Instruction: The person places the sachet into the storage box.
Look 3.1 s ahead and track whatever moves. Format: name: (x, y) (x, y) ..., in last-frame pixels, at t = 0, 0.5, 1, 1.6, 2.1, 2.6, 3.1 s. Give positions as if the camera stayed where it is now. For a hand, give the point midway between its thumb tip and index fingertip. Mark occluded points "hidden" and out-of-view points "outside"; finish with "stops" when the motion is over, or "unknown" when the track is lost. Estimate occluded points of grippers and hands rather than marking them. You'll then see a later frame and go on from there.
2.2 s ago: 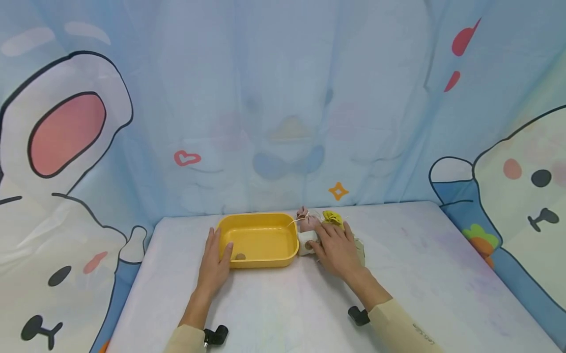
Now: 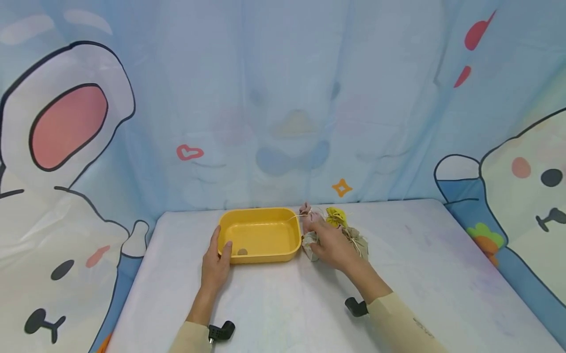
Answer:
white patterned sachet: (310, 243) (310, 245) (309, 245) (311, 244) (314, 235) (307, 222) (282, 222)
right hand: (323, 235) (323, 234) (323, 235) (324, 236) (331, 226) (323, 216) (298, 215)

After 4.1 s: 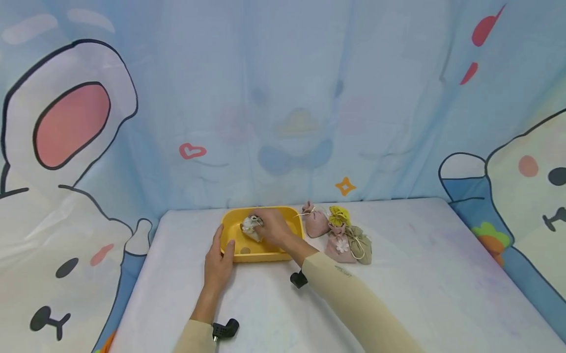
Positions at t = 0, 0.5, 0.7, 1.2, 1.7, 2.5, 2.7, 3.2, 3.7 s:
white patterned sachet: (251, 227) (245, 227) (242, 227) (239, 226) (244, 223) stops
right hand: (268, 220) (262, 221) (259, 221) (257, 217) (260, 210) (274, 210) (278, 210) (291, 210) (305, 209)

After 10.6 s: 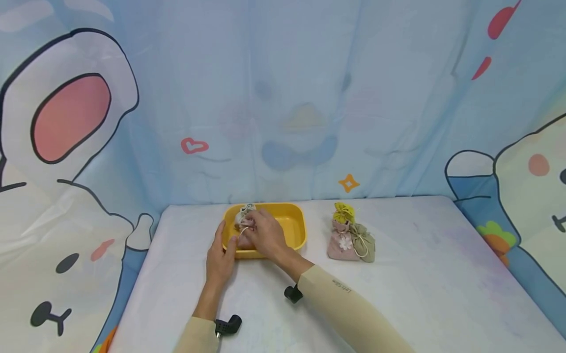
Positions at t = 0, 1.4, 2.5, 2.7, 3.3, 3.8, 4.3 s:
right hand: (262, 223) (264, 218) (283, 208) (289, 207) (303, 205) (312, 203) (328, 200)

